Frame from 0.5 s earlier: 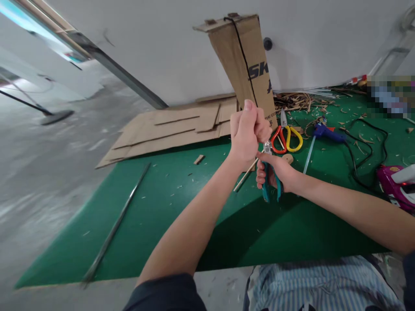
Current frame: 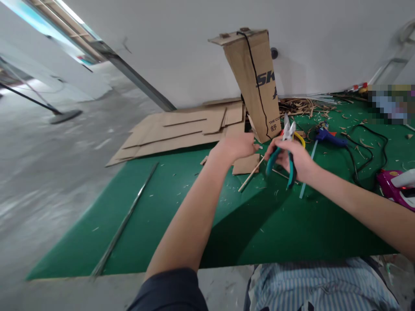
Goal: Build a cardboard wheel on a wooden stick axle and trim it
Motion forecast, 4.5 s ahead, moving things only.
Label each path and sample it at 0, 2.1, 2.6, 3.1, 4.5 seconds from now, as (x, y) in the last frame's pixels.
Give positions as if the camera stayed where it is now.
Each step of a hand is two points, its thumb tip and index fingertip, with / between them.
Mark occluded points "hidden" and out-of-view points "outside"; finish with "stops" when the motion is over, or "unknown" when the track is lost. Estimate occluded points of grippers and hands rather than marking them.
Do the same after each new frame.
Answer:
teal-handled cutting pliers: (284, 152) hidden (348, 161) stops
long wooden stick: hidden (229, 162) (225, 160) (221, 157) (218, 156)
right hand: (274, 141)/(274, 145) (285, 145)/(283, 150) (286, 156)/(286, 156) (291, 171)/(291, 173) (306, 147)/(303, 144)

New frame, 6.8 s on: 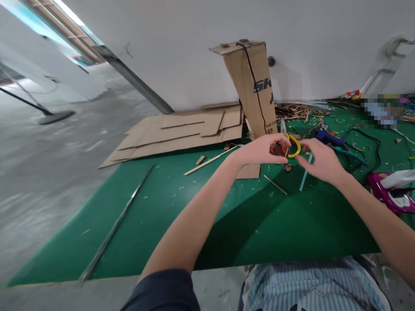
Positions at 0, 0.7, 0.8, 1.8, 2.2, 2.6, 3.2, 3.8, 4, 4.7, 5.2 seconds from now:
short wooden stick axle: (300, 149) hidden hidden (295, 154) (301, 143) (301, 153) (296, 153) (303, 148) (303, 149) (294, 151) (292, 154)
round cardboard disc: (285, 152) (283, 154) (282, 152) (286, 149) (287, 151) (286, 150) (287, 151) (286, 149) (291, 148) (296, 151) (299, 156)
left hand: (289, 162)/(289, 150) (284, 161)/(287, 152) (284, 158)/(286, 150) (283, 155)/(292, 148) (287, 160)/(293, 148) (288, 158)/(291, 148) (287, 158)/(292, 150) (290, 157)/(294, 147) (295, 157)/(296, 143) (299, 159)/(299, 145) (300, 162)/(302, 148)
right hand: (298, 156)/(299, 145) (293, 165)/(291, 155) (294, 164)/(292, 155) (299, 159)/(292, 156) (299, 147)/(295, 150) (298, 153)/(293, 152) (297, 154)/(293, 154) (303, 149)/(300, 149) (304, 146)/(302, 147) (300, 149)/(298, 150) (298, 148)/(294, 151)

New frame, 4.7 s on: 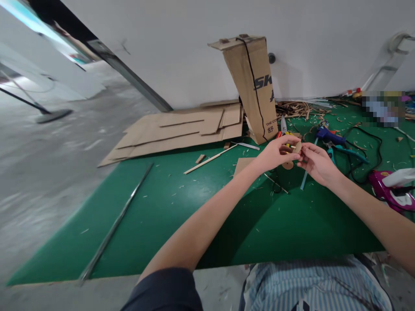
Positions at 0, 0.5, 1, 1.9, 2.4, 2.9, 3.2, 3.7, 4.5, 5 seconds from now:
short wooden stick axle: (295, 149) (293, 152) (309, 140) (306, 141) (304, 143) (302, 146) (301, 145) (299, 146) (296, 144) (300, 141)
round cardboard disc: (298, 149) (300, 154) (314, 144) (311, 146) (310, 147) (306, 150) (304, 149) (303, 148) (303, 145) (299, 140)
round cardboard disc: (288, 165) (288, 165) (288, 164) (290, 162) (289, 143) (292, 143) (293, 143) (294, 143) (288, 144) hidden
left hand: (300, 158)/(301, 143) (302, 160)/(303, 146) (288, 170)/(289, 161) (288, 168)/(291, 163) (291, 151)/(292, 146) (295, 150)/(294, 144) (296, 149)/(296, 143) (297, 149)/(296, 143) (292, 144)/(293, 144) (289, 141)/(290, 141)
right hand: (302, 147)/(300, 148) (300, 145)/(296, 149) (313, 138)/(312, 138) (311, 139)/(309, 140) (309, 139)/(307, 141) (304, 142)/(302, 144) (305, 141)/(301, 144) (304, 144)/(301, 142) (302, 146)/(300, 139) (307, 143)/(308, 142)

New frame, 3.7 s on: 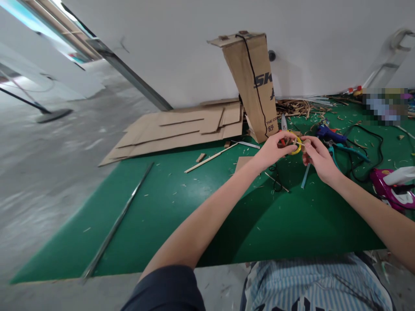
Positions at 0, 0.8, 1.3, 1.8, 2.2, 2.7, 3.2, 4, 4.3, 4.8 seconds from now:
round cardboard disc: (303, 146) (303, 143) (300, 138) (299, 141) (300, 144) (304, 147) stops
left hand: (297, 147)/(297, 141) (293, 143)/(294, 142) (289, 139)/(290, 139) (289, 142)/(291, 142) (293, 145)/(295, 146) stops
right hand: (305, 142)/(301, 140) (303, 145)/(301, 137) (308, 141)/(309, 141) (305, 144)/(306, 145) (298, 152)/(303, 141) (298, 153)/(300, 142) (296, 156)/(298, 139) (304, 150)/(302, 152) stops

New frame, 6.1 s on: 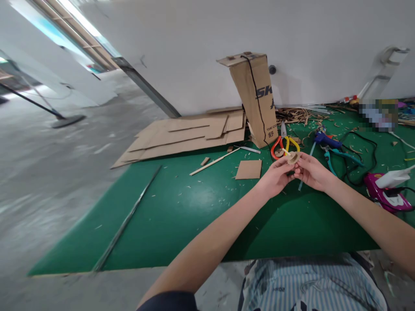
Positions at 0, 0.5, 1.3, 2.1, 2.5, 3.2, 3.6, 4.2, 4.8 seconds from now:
short wooden stick axle: (289, 155) (276, 142) (278, 143) (275, 141) (276, 141) (272, 139) (275, 140) stops
round cardboard disc: (293, 158) (279, 148) (278, 151) (277, 148) (277, 149) (273, 146) (275, 146) stops
round cardboard disc: (292, 161) (279, 150) (278, 153) (277, 150) (277, 151) (273, 148) (275, 148) stops
blue hot glue gun: (326, 140) (326, 140) (322, 139) (322, 123) (324, 106) (309, 155) (306, 155) (305, 157) (303, 158)
left hand: (297, 163)/(296, 161) (284, 152)/(281, 153) (285, 153)/(280, 157) (281, 151)/(277, 153) (280, 151)/(277, 151) (276, 150)/(274, 153) (279, 152)/(275, 155) stops
right hand: (295, 160)/(294, 158) (313, 157)/(314, 152) (325, 147)/(332, 142) (326, 132)/(330, 119) (318, 116)/(319, 110) (297, 164)/(301, 168) (295, 164)/(299, 168) unknown

